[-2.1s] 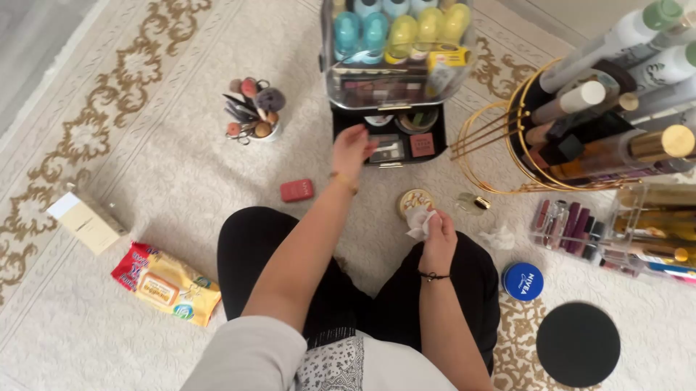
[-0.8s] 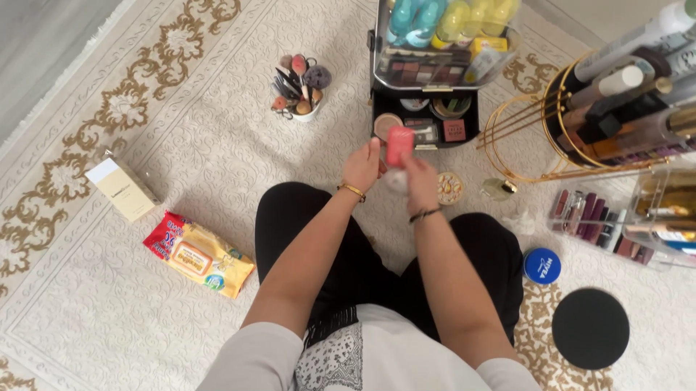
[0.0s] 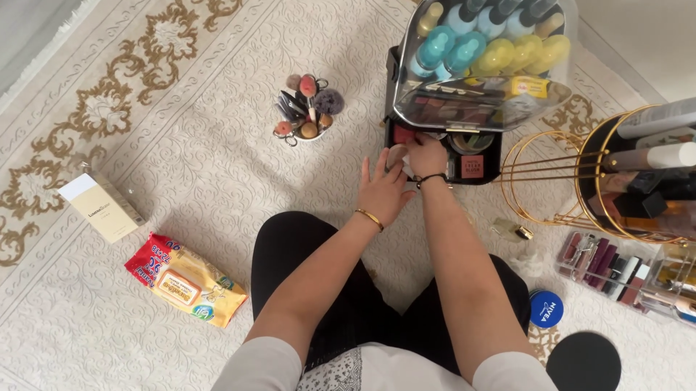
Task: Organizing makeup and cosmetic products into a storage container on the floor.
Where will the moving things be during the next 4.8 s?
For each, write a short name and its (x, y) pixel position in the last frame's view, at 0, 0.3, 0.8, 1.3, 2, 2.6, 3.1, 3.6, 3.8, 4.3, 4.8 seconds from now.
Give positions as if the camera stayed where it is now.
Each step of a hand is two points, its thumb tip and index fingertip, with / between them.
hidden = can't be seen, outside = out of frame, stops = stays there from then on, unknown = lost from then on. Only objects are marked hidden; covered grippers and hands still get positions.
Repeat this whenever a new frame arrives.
pink rectangular makeup case: (403, 135) (400, 134) (425, 142) (425, 142) hidden hidden hidden hidden hidden hidden hidden
white wet wipe: hidden hidden (423, 224) (422, 212) (419, 174) (415, 180) (419, 170) (421, 187) (421, 195) hidden hidden
black organizer drawer with gold handle: (448, 155) (448, 155) (448, 155) (441, 166) (439, 146) (441, 142) (441, 142) hidden hidden hidden hidden
pale green tube with gold cap: hidden hidden hidden hidden hidden hidden hidden (437, 164) (437, 164) (433, 163) (429, 181)
left hand: (412, 196)/(402, 178) (409, 195)/(402, 171) (403, 134)/(404, 110) (503, 15)/(482, 9) (510, 11)/(484, 11) unknown
right hand: (408, 138)/(414, 135) (410, 140)/(414, 133) (426, 206)/(422, 204) (435, 192)/(425, 191) (430, 155)/(425, 154) (423, 162)/(419, 155) (429, 155)/(427, 153) (432, 174)/(428, 172) (432, 179)/(427, 181) (447, 163)/(459, 150) (438, 190)/(444, 184)

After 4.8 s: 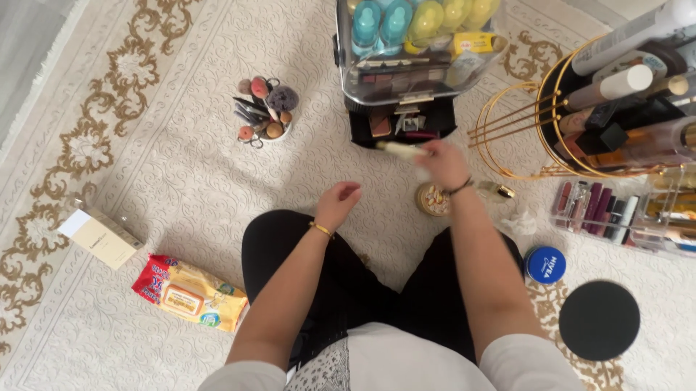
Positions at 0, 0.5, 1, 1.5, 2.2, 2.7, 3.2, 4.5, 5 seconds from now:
pale green tube with gold cap: (402, 150) (337, 180) (325, 168) (329, 178) stops
cream double pencil sharpener: hidden hidden hidden (368, 195) (351, 181) hidden hidden hidden hidden
small clear pencil sharpener: (411, 124) (411, 124) (409, 128) (381, 210) (368, 195) (356, 200) stops
magenta lip gloss tube: (422, 135) (422, 135) (422, 135) (422, 135) (422, 135) (409, 136) (394, 172) (390, 201) (390, 201)
rose gold blush palette: (380, 125) (380, 125) (380, 125) (380, 125) (380, 125) (380, 125) (380, 125) (378, 128) (375, 158)
left hand: (358, 191)/(356, 185) (342, 179)/(343, 179) (334, 180)/(323, 177) (365, 201)/(375, 192) (354, 182)/(349, 174) (355, 181)/(354, 179) (356, 197)/(358, 177) (386, 130)/(366, 125) (380, 128)/(377, 138)
right hand: (412, 158)/(419, 151) (397, 143)/(408, 138) (398, 140)/(414, 130) (372, 215)/(375, 196) (368, 197)/(372, 180) (426, 142)/(414, 129) (392, 183)/(397, 173) (395, 142)/(399, 124) (386, 143)/(385, 133)

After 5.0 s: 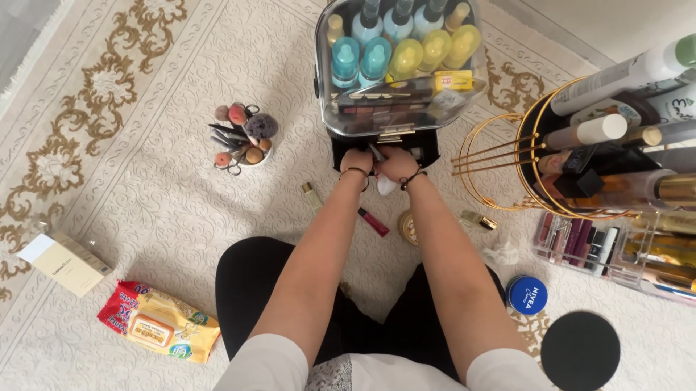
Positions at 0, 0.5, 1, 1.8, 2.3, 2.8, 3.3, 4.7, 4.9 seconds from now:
white wet wipe: (386, 185) (373, 211) (405, 247) (413, 265) (411, 252) hidden hidden hidden (420, 234)
rose gold blush palette: (364, 179) (361, 209) (357, 240) (362, 259) (348, 256) stops
red and white lip balm: hidden (376, 180) (408, 234) (355, 251) (370, 249) stops
small white and green tube: (376, 153) (393, 170) (426, 216) (410, 239) (397, 232) (389, 257) stops
small black square eyeshadow: (416, 153) (416, 153) (416, 153) (416, 153) (416, 153) (416, 153) hidden (398, 212) (392, 213)
pair of red and black lipsticks: hidden hidden (383, 154) (383, 154) (383, 154) (383, 154) hidden (366, 235) (354, 244)
left hand: (370, 149)/(367, 158) (373, 172)/(375, 179) (349, 235)/(346, 231) (366, 239)/(360, 228) (379, 243)/(368, 235) (371, 214)/(364, 201) (404, 164)/(363, 151) (360, 235)/(377, 216) (357, 234)/(365, 224)
right hand: (374, 165)/(374, 154) (373, 188)/(370, 178) (413, 227)/(412, 201) (415, 243)/(414, 227) (406, 236)/(407, 232) (414, 198)/(419, 193) (402, 166)/(420, 154) (399, 208)/(401, 200) (421, 207)/(424, 203)

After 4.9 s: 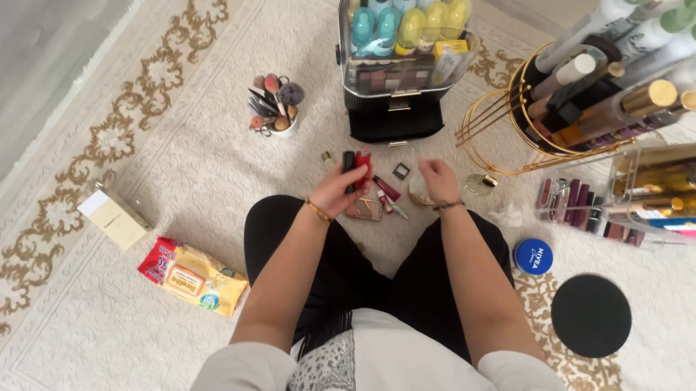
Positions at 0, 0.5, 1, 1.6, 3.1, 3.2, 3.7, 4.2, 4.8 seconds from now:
white wet wipe: (419, 189) (412, 169) (414, 124) (393, 136) (375, 132) (375, 130) (416, 126) (353, 136) (398, 137)
pair of red and black lipsticks: (357, 172) (331, 171) (334, 140) (338, 137) stops
left hand: (360, 165)/(367, 161) (343, 169)/(347, 169) (343, 143)/(339, 136) (347, 144)/(345, 139) (350, 149)/(346, 145) (350, 149)/(346, 144) (352, 145)/(347, 144) (350, 147)/(348, 142) (353, 148)/(348, 150)
right hand: (419, 161)/(423, 161) (417, 169)/(419, 162) (402, 129)/(405, 124) (384, 148)/(385, 146) (372, 142)/(373, 136) (368, 134)/(372, 124) (393, 137)/(415, 135) (355, 149)/(350, 139) (405, 141)/(402, 139)

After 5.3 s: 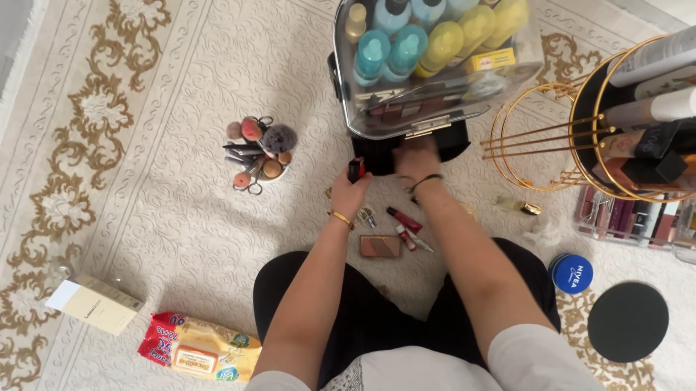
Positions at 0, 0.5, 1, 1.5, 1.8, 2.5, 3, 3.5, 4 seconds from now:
white wet wipe: (419, 146) (393, 144) (395, 142) (363, 153) (363, 154) (455, 239) (440, 256) (462, 246) hidden
pair of red and black lipsticks: (357, 169) (355, 169) (354, 170) (350, 172) (343, 170) (397, 209) (420, 228) (451, 252) (415, 278)
left hand: (369, 173)/(363, 167) (368, 174)/(363, 164) (368, 172)/(364, 162) (360, 168)/(356, 165) (352, 167)/(349, 165) (373, 188)/(410, 192) (399, 221)/(444, 224) (441, 249)/(443, 231) (414, 253)/(430, 253)
right hand: (396, 154)/(399, 153) (378, 163)/(377, 157) (386, 154)/(384, 145) (368, 168)/(363, 156) (363, 173)/(357, 165) (473, 224)/(462, 215) (432, 282)/(430, 270) (462, 255)/(450, 239) (441, 301)/(441, 285)

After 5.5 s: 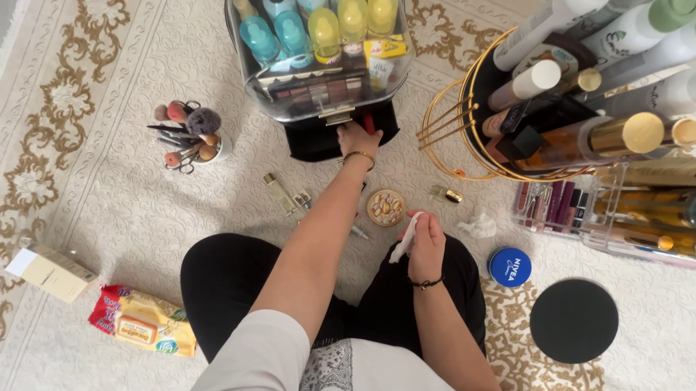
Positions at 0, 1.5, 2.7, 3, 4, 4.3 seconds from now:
white wet wipe: (406, 238) hidden hidden hidden (321, 313) (316, 321)
cream double pencil sharpener: hidden (296, 199) (275, 223) (279, 249) (298, 315) (289, 297)
pair of red and black lipsticks: (365, 124) (338, 149) stops
left hand: (382, 133)/(349, 124) (300, 201)/(295, 196) (285, 237)/(267, 212) (292, 263)/(269, 235) (312, 330)/(283, 307) (306, 315)/(281, 287)
right hand: (424, 216)/(409, 214) (353, 212)/(359, 206) (367, 185)/(369, 174) (362, 187)/(368, 176) (320, 297)/(319, 293) (326, 320)/(324, 316)

